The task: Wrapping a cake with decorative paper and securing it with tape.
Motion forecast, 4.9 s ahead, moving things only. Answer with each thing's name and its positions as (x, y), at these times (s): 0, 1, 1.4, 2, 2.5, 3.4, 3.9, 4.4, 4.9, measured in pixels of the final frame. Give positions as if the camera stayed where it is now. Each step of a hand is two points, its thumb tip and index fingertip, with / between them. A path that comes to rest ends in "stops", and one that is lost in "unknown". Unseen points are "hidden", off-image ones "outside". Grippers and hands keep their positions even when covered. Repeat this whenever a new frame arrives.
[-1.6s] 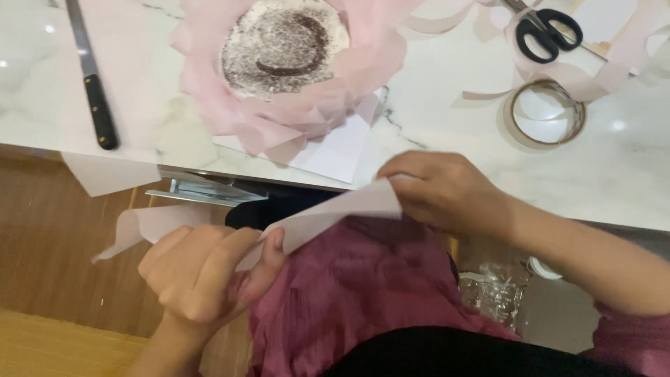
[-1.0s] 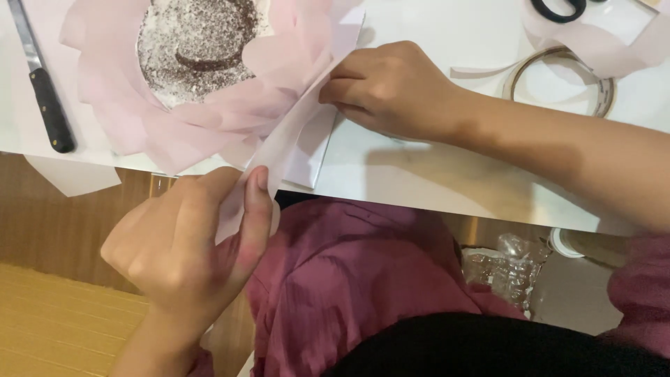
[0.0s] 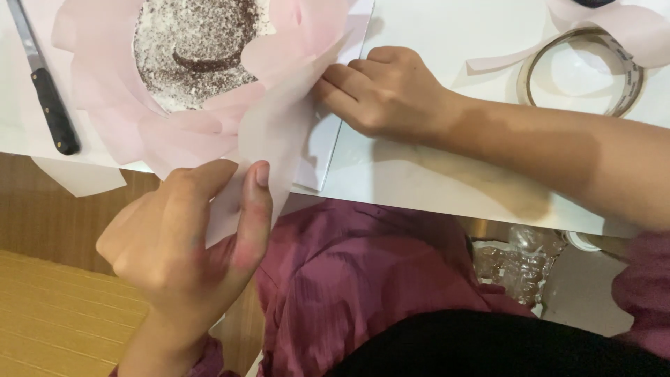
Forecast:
translucent pink paper strip: (277, 131) (303, 130) (306, 135) (300, 142) (294, 136) (263, 132) (297, 134) (302, 118) (283, 129)
left hand: (249, 161)/(231, 173) (332, 160)/(297, 163) (309, 156)/(285, 155) (297, 146)/(278, 133) (289, 162)/(270, 164) (253, 181)/(230, 185) (300, 144)/(274, 146) (329, 117)/(296, 102) (279, 175)/(195, 114)
right hand: (332, 83)/(322, 81) (310, 94)/(292, 68) (311, 95)/(281, 59) (325, 99)/(315, 97) (320, 99)/(311, 94) (309, 79)/(303, 76) (336, 109)/(315, 98) (335, 135)/(321, 107) (329, 117)/(321, 103)

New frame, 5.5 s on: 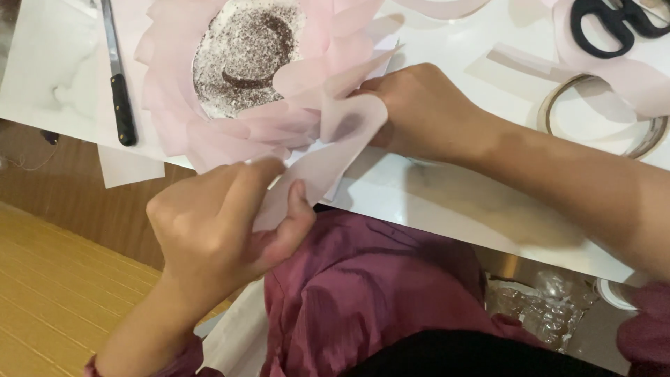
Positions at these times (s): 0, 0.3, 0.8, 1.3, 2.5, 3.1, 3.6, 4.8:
translucent pink paper strip: (333, 141) (356, 146) (335, 137) (336, 104) (367, 85) (295, 148) (305, 126) (302, 121)
left hand: (290, 175)/(274, 171) (378, 167)/(315, 87) (289, 118)/(291, 80) (310, 98)/(290, 91) (321, 90)/(323, 47) (261, 191)/(241, 190) (291, 183)/(272, 199) (302, 163)/(282, 175)
right hand: (363, 131)/(360, 114) (361, 126)/(348, 103) (399, 152)/(387, 128) (355, 113)/(377, 109) (363, 120)/(350, 119) (346, 117)/(345, 110) (354, 111)/(340, 111) (340, 102)/(327, 108)

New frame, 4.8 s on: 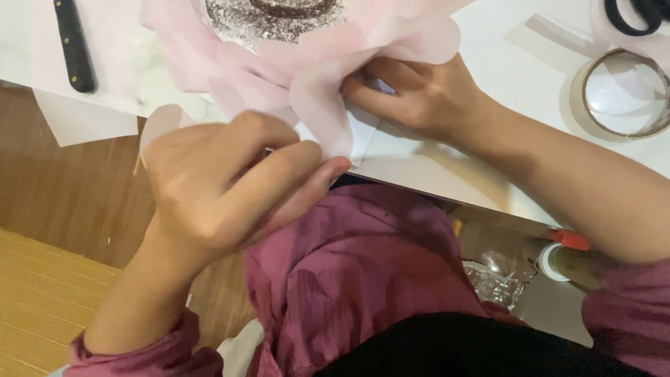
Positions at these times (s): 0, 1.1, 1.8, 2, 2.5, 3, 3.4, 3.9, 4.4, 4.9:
translucent pink paper strip: (325, 92) (357, 48) (380, 47) (374, 62) (376, 51) (367, 54) (349, 81) (332, 73) (380, 55) (384, 65)
left hand: (336, 142)/(311, 154) (340, 69)/(357, 54) (351, 50)/(384, 50) (362, 57)/(407, 69) (346, 52)/(390, 50) (339, 33)/(403, 30) (319, 97)/(306, 79) (285, 111)/(263, 131) (393, 139)/(366, 123) (358, 90)/(367, 84)
right hand: (356, 76)/(344, 82) (360, 117)/(362, 79) (362, 85)/(379, 80) (369, 87)/(376, 78) (361, 121)/(392, 120) (365, 102)/(354, 98) (360, 88)/(342, 82) (372, 88)/(358, 75) (372, 99)/(369, 84) (383, 114)/(379, 97)

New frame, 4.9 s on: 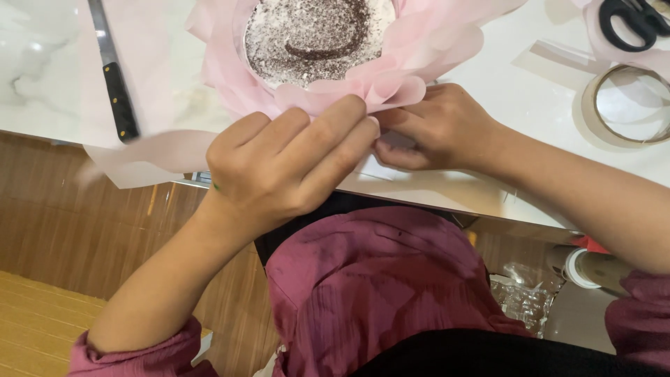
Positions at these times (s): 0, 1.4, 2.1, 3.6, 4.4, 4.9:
translucent pink paper strip: (377, 92) (358, 126) (359, 154) (396, 122) (364, 122) (369, 115)
cake with pink ruffled wrap on white board: (316, 34) (316, 34) (323, 44) (340, 48) stops
left hand: (355, 116)/(361, 110) (176, 91)/(180, 76) (270, 150)/(260, 142) (352, 197)/(388, 162) (360, 195)/(381, 168) (365, 166)/(383, 140)
right hand: (380, 134)/(375, 119) (378, 142)/(376, 141) (395, 135)/(391, 132) (387, 139)/(385, 122) (362, 124)/(364, 98) (369, 123)/(365, 89)

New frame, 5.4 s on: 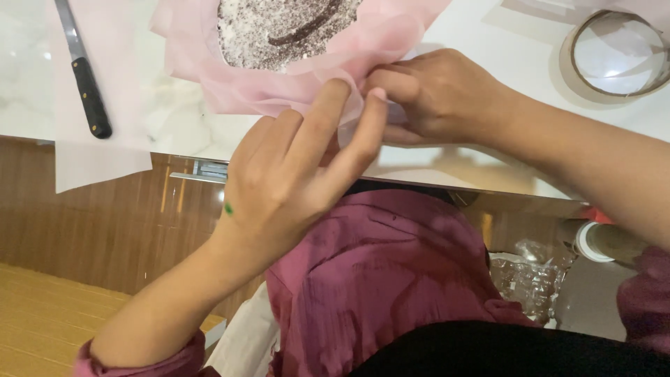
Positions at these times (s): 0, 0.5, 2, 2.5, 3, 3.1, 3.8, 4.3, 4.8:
translucent pink paper strip: (356, 73) (371, 66) (402, 61) (405, 69) (387, 94) (387, 99) (391, 105) (394, 92) (379, 79)
cake with pink ruffled wrap on white board: (287, 23) (287, 23) (287, 23) (287, 23) (287, 23) (287, 23) (312, 22) (323, 10) (323, 10)
left hand: (339, 108)/(368, 90) (355, 82)/(365, 79) (356, 53)/(367, 54) (330, 51)/(370, 48) (349, 161)/(301, 113) (313, 196)/(205, 154) (321, 123)/(314, 127) (334, 122)/(315, 125) (350, 151)/(351, 138)
right hand: (370, 122)/(376, 84) (376, 116)/(378, 85) (380, 109)/(386, 110) (383, 124)/(376, 132) (375, 124)/(362, 123) (382, 118)/(357, 124) (372, 105)/(351, 111) (368, 103)/(352, 109) (383, 100)/(353, 84)

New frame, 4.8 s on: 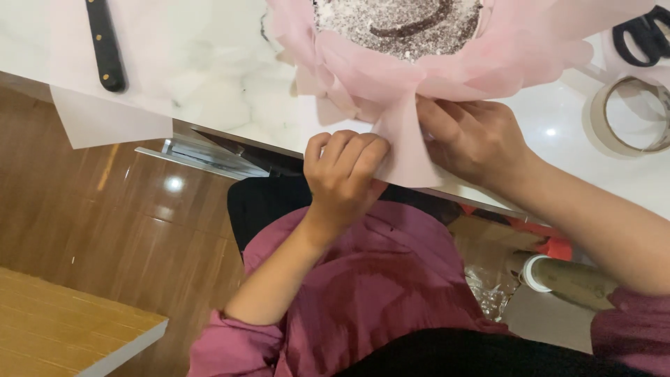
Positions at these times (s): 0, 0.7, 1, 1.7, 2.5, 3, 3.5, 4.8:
translucent pink paper strip: (429, 92) (432, 92) (424, 96) (438, 87) (467, 101) (470, 108) (483, 95) hidden
cake with pink ruffled wrap on white board: (398, 19) (398, 19) (398, 19) (398, 19) (398, 19) (410, 13) (423, 3) (487, 14)
left hand: (387, 153)/(390, 141) (368, 135)/(346, 143) (393, 144)/(381, 140) (364, 118)/(383, 124) (384, 112)/(416, 111) (370, 125)/(408, 121) (427, 125)/(458, 111) (198, 125)/(181, 93)
right hand: (420, 113)/(405, 91) (417, 114)/(374, 113) (416, 128)/(417, 88) (416, 118)/(417, 87) (390, 214)/(386, 196) (312, 173)/(310, 162) (343, 192)/(348, 178) (497, 130)/(500, 115)

